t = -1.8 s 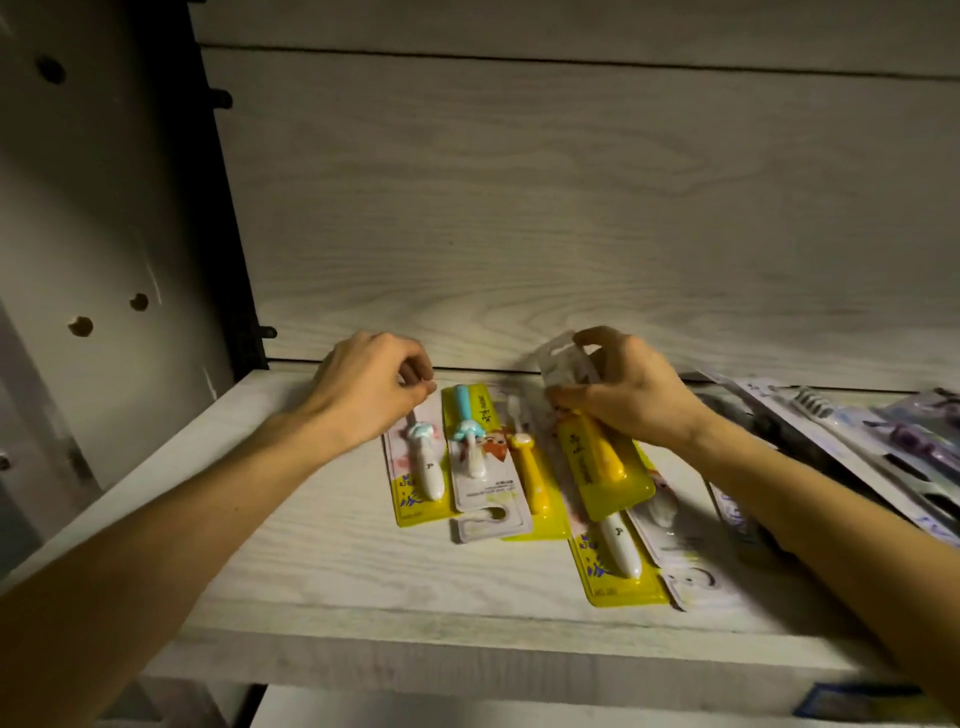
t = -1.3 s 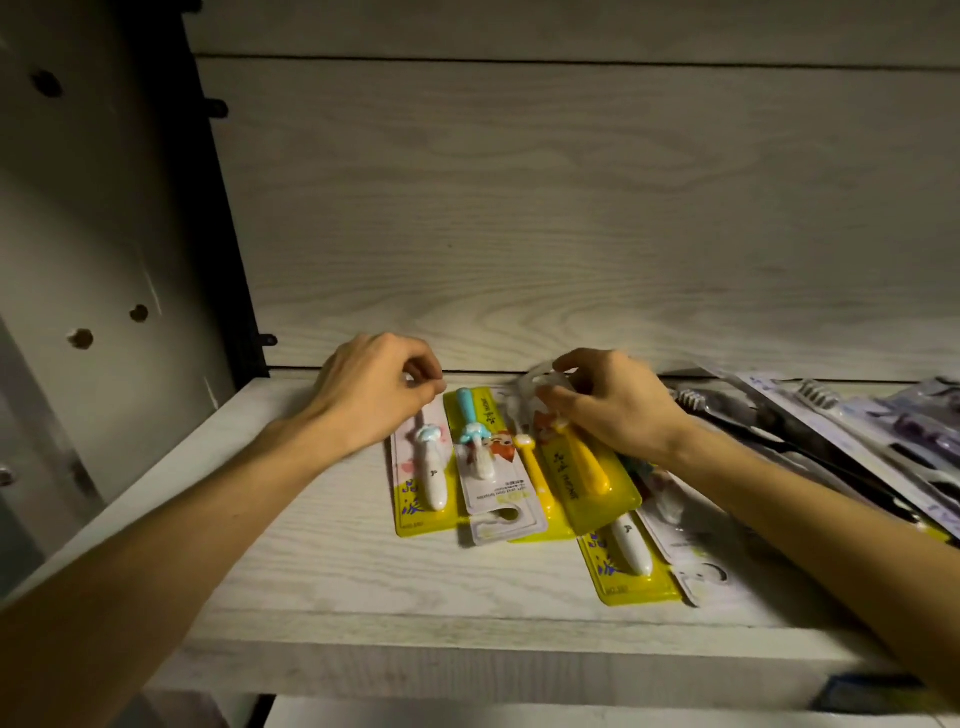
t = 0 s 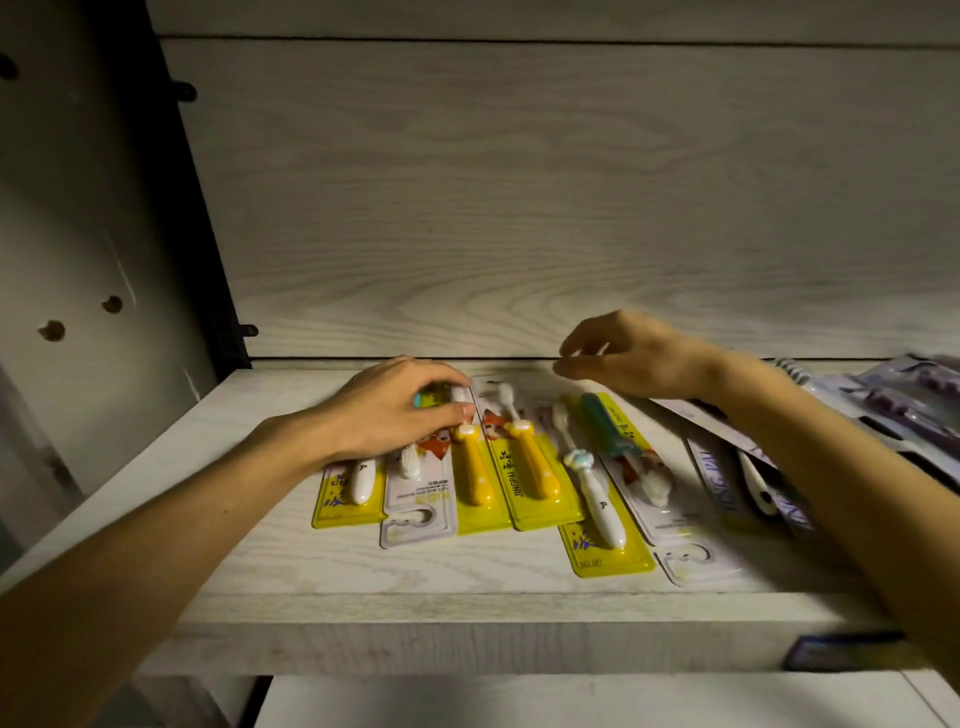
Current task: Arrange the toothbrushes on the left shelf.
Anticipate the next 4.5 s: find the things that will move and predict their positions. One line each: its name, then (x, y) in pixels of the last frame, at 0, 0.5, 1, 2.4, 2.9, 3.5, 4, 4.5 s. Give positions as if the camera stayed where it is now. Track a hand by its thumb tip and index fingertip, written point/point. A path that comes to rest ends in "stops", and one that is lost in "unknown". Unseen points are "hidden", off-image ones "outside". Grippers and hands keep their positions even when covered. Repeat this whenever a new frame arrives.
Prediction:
teal children's toothbrush in yellow pack: (417, 468) (416, 466) (414, 448) (423, 451) (425, 451) (487, 366) (457, 305) (460, 343)
teal children's toothbrush in yellow pack: (642, 477) (639, 470) (480, 451) (485, 464) (471, 469) (483, 400) (465, 320) (456, 358)
left hand: (474, 405)/(477, 380) (467, 385)/(471, 373) (430, 376)/(417, 370) (468, 385)/(468, 342) (477, 387)/(482, 342) (483, 383)/(490, 389) (392, 324)/(398, 320) (379, 331)/(385, 328)
right hand: (557, 364)/(559, 359) (579, 379)/(568, 381) (516, 348)/(515, 343) (519, 392)/(506, 347) (542, 373)/(521, 362) (577, 330)/(566, 313) (574, 339)/(559, 317) (561, 341)/(547, 320)

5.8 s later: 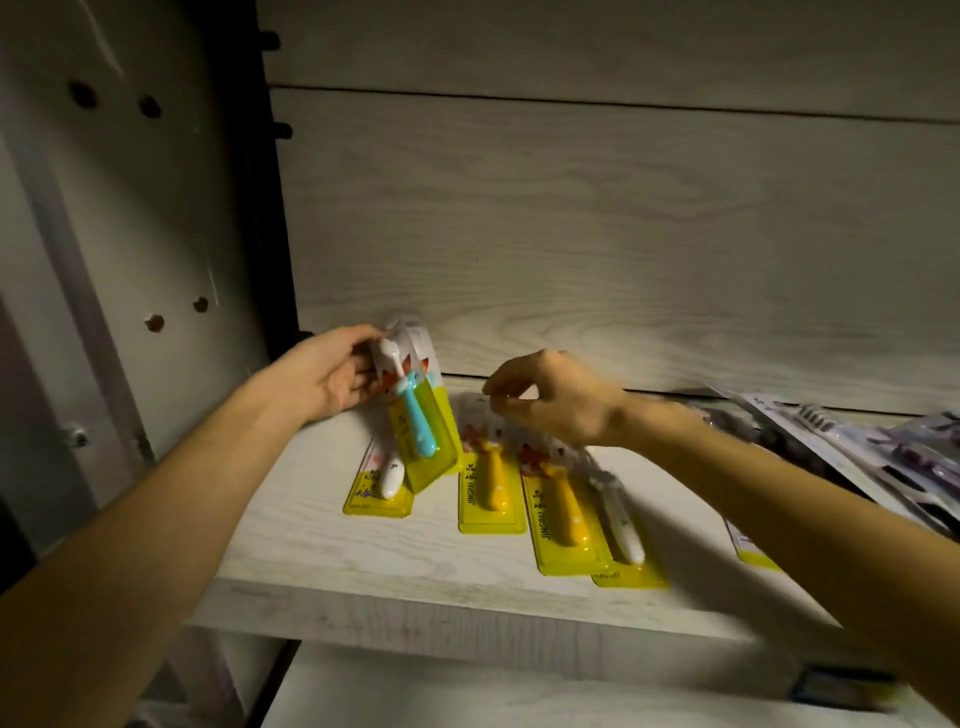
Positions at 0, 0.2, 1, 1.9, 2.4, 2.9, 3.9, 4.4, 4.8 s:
white children's toothbrush in yellow pack: (386, 473) (386, 473) (391, 429) (672, 479) (663, 496) (634, 506) (632, 511) stops
teal children's toothbrush in yellow pack: (429, 393) (405, 393) (359, 385) (437, 477) stops
yellow children's toothbrush in yellow pack: (490, 468) (490, 468) (490, 468) (490, 468) (490, 468) (490, 468) (477, 476) (472, 468) (479, 485)
yellow children's toothbrush in yellow pack: (562, 500) (562, 500) (562, 500) (562, 500) (564, 506) (544, 511) (539, 497) stops
white children's toothbrush in yellow pack: (619, 513) (619, 513) (619, 513) (619, 513) (615, 508) (597, 494) (587, 498) stops
teal children's toothbrush in yellow pack: (411, 408) (377, 404) (334, 393) (379, 474) (354, 503) stops
left hand: (385, 338)/(391, 345) (375, 334)/(381, 344) (367, 327)/(370, 341) (412, 377)/(409, 348) (624, 451)/(609, 434) (592, 422)/(586, 414) (524, 433)/(505, 387) (503, 423)/(490, 380) (516, 410)/(513, 395)
right hand: (499, 402)/(487, 394) (441, 387)/(437, 382) (415, 369)/(433, 374) (616, 415)/(615, 423) (615, 411)/(635, 439) (616, 414)/(616, 439) (564, 428)/(563, 421) (539, 440)/(537, 421) (538, 434)/(539, 416)

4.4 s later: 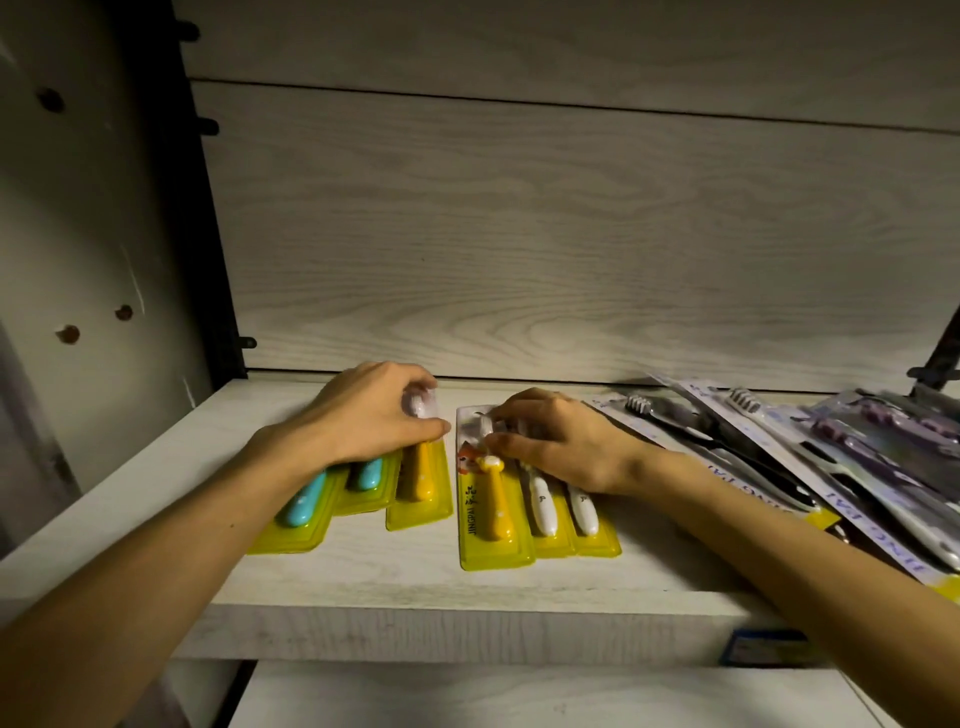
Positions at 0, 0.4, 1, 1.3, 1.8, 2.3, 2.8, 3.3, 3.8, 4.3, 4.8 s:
white children's toothbrush in yellow pack: (583, 504) (582, 503) (576, 502) (576, 502) (576, 502) (576, 502) (576, 502) (576, 502) (556, 482) (549, 477) (500, 483)
teal children's toothbrush in yellow pack: (369, 471) (369, 471) (369, 471) (369, 471) (395, 480) (398, 469) (398, 469) (399, 471) (404, 492) (396, 474) (340, 487)
yellow children's toothbrush in yellow pack: (422, 468) (428, 484) (400, 499) (414, 481) (441, 477) (441, 477) (441, 477) (441, 477) (443, 497) (441, 499) (387, 490)
yellow children's toothbrush in yellow pack: (494, 492) (489, 488) (487, 482) (487, 484) (487, 484) (487, 484) (487, 484) (487, 484) (488, 498) (483, 491) (430, 486)
white children's toothbrush in yellow pack: (542, 495) (540, 494) (540, 495) (533, 494) (533, 494) (533, 494) (533, 494) (533, 494) (522, 486) (518, 472) (469, 470)
teal children's toothbrush in yellow pack: (306, 495) (306, 495) (306, 495) (306, 495) (306, 495) (287, 487) (338, 478) (336, 499) (342, 514) (327, 500) (271, 488)
left hand: (452, 422)/(439, 379) (465, 408)/(463, 393) (435, 436)/(438, 409) (445, 406)/(439, 389) (455, 379)/(451, 367) (337, 418)/(364, 395) (393, 412)/(413, 390) (392, 384)/(413, 375) (453, 512)/(442, 447) (443, 539)/(464, 460) (383, 524)/(410, 458)
right hand: (488, 436)/(487, 417) (488, 430)/(489, 413) (494, 428)/(495, 411) (493, 428)/(492, 411) (487, 418)/(489, 397) (453, 428)/(469, 404) (454, 426)/(470, 407) (464, 423)/(483, 397) (456, 482)/(465, 435) (475, 520)/(472, 461) (408, 506)/(417, 445)

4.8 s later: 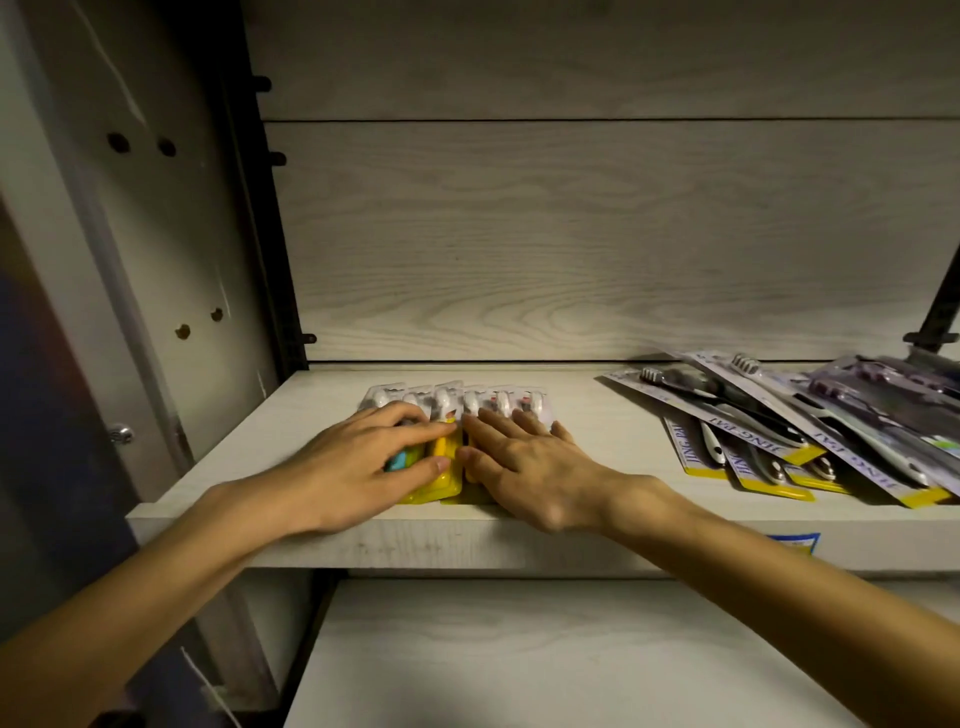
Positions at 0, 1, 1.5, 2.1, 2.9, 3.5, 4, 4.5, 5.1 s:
white children's toothbrush in yellow pack: (537, 428) (567, 466) (611, 440) stops
teal children's toothbrush in yellow pack: (405, 443) (442, 418) (456, 427) stops
yellow children's toothbrush in yellow pack: (441, 447) (470, 445) (491, 418) stops
white children's toothbrush in yellow pack: (507, 431) (525, 469) (546, 465) stops
teal children's toothbrush in yellow pack: (372, 423) (418, 427) (455, 416) stops
black toothbrush in Jing Pai pack: (720, 408) (759, 410) (784, 411) (713, 425) (724, 425) (750, 422) stops
white and black toothbrush in Jing Pai pack: (833, 420) (869, 431) (890, 437) (856, 424) (790, 411) (737, 417) stops
brown toothbrush in Jing Pai pack: (814, 465) (814, 465) (814, 465) (814, 465) (814, 465) (793, 443) (797, 424) (671, 406) (619, 424)
white and black toothbrush in Jing Pai pack: hidden hidden hidden hidden (840, 394) (863, 382) (860, 381) (874, 397) (874, 397)
left hand: (448, 460)/(460, 418) (612, 421)/(598, 396) (755, 394)/(717, 373) (672, 389)/(651, 371) (662, 374)/(652, 360) (683, 372)/(671, 369) (679, 374)/(661, 372) (632, 303)/(631, 332) (660, 371)/(642, 360)
right hand: (463, 452)/(464, 410) (646, 387)/(631, 358) (775, 390)/(747, 352) (759, 371)/(750, 343) (697, 370)/(711, 367) (750, 365)/(744, 351) (757, 359)/(756, 356) (665, 336)/(671, 336) (721, 383)/(702, 381)

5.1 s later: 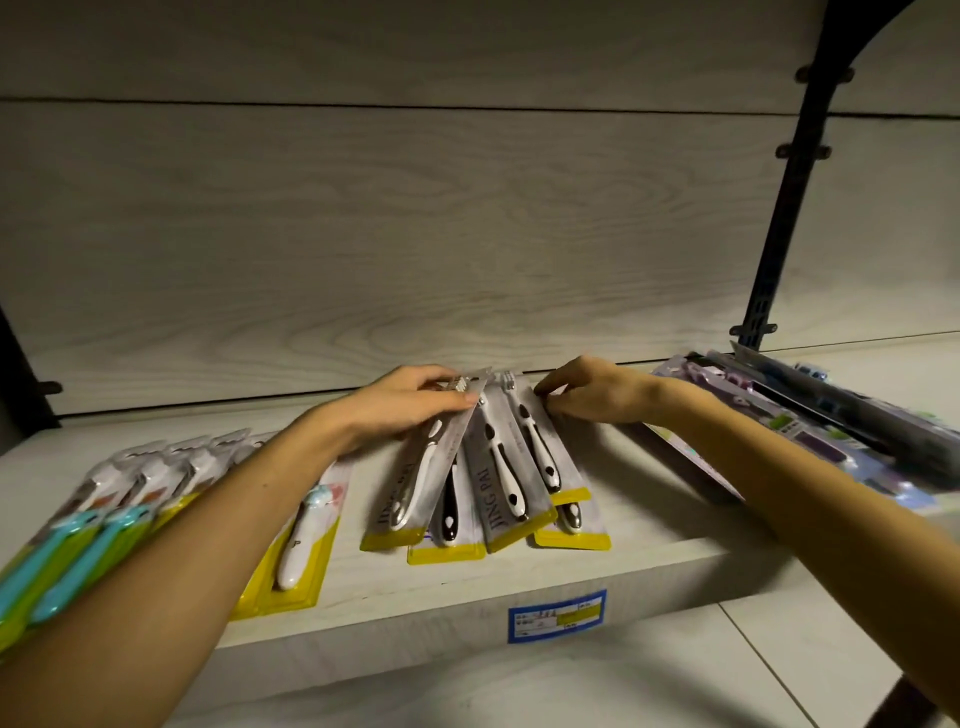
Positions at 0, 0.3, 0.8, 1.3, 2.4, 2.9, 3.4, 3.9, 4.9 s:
black toothbrush in Jing Pai pack: (449, 507) (449, 507) (449, 507) (449, 507) (449, 507) (449, 507) (449, 507) (475, 487) (517, 490)
white and black toothbrush in Jing Pai pack: (502, 470) (502, 470) (502, 470) (502, 470) (549, 455) (534, 462) (543, 469) (543, 468) (525, 475)
white and black toothbrush in Jing Pai pack: (557, 475) (557, 475) (557, 475) (557, 475) (557, 475) (557, 475) (557, 475) (557, 475) (583, 480)
brown toothbrush in Jing Pai pack: (417, 468) (418, 465) (434, 445) (350, 431) (382, 493) (384, 506) (382, 504) (384, 514) (396, 518)
brown toothbrush in Jing Pai pack: (570, 503) (577, 476) (550, 404) (432, 460) (431, 484) (431, 493) (429, 500) (435, 505) (448, 507)
left hand: (477, 395)/(469, 379) (465, 392)/(452, 377) (452, 361)/(426, 344) (398, 363)/(388, 352) (461, 402)/(455, 396) (437, 404)/(434, 394) (464, 409)/(462, 394) (489, 416)/(484, 395) (485, 408)/(474, 408)
right hand: (549, 399)/(535, 396) (574, 389)/(559, 379) (538, 335)/(525, 331) (439, 382)/(437, 372) (509, 408)/(490, 381) (506, 384)/(499, 365) (511, 396)/(506, 380) (511, 390)/(503, 377) (554, 400)/(546, 391)

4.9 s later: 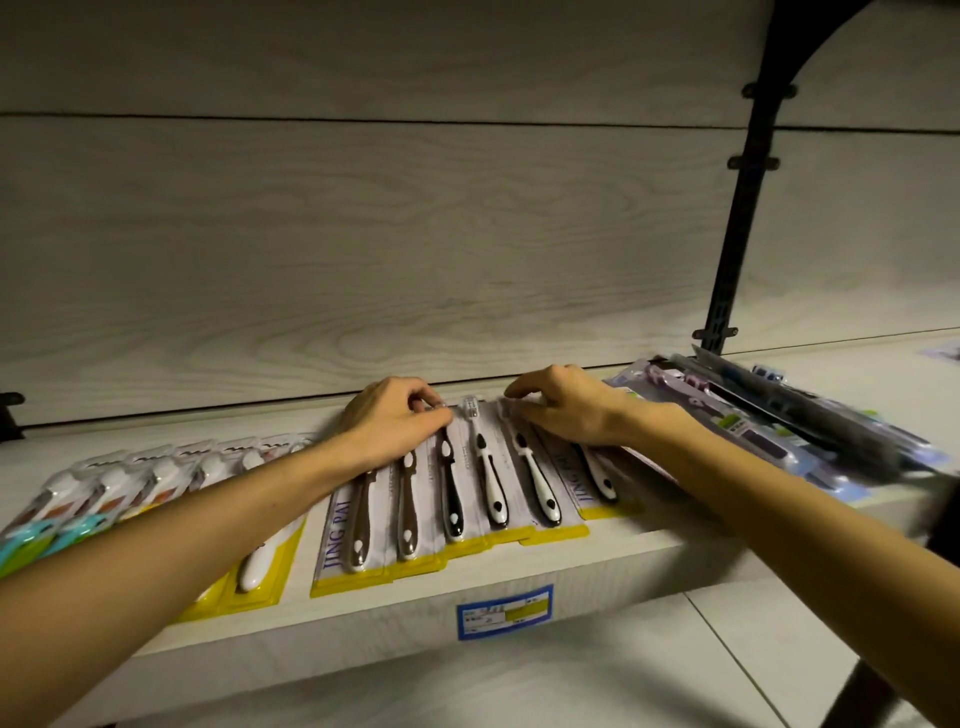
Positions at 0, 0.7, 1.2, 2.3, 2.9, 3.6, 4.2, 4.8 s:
black toothbrush in Jing Pai pack: (451, 488) (463, 481) (463, 486) (473, 503) (463, 550) (595, 555) (611, 527) (834, 496)
white and black toothbrush in Jing Pai pack: (489, 477) (497, 484) (498, 484) (496, 485) (494, 480) (509, 466) (515, 463) (640, 447)
white and black toothbrush in Jing Pai pack: (537, 480) (537, 478) (537, 478) (539, 480) (539, 496) (548, 452) (555, 442) (680, 426)
brown toothbrush in Jing Pai pack: (357, 518) (357, 518) (357, 518) (357, 518) (361, 504) (391, 469) (401, 458) (541, 442)
brown toothbrush in Jing Pai pack: (408, 507) (408, 507) (408, 507) (408, 507) (414, 506) (438, 464) (445, 455) (576, 439)
white and black toothbrush in Jing Pai pack: (597, 473) (597, 472) (604, 469) (584, 485) (576, 494) (606, 453) (615, 443) (736, 422)
left hand: (449, 413)/(440, 413) (485, 412)/(472, 401) (487, 415)/(474, 397) (498, 369)/(499, 367) (452, 450)/(430, 433) (499, 484)/(458, 432) (500, 480)/(473, 433) (640, 459)/(602, 416)
right hand: (517, 404)/(511, 395) (540, 387)/(528, 381) (555, 389)/(548, 387) (535, 396)/(524, 394) (497, 445)/(488, 420) (518, 497)/(510, 469) (520, 484)/(517, 454) (660, 485)/(633, 438)

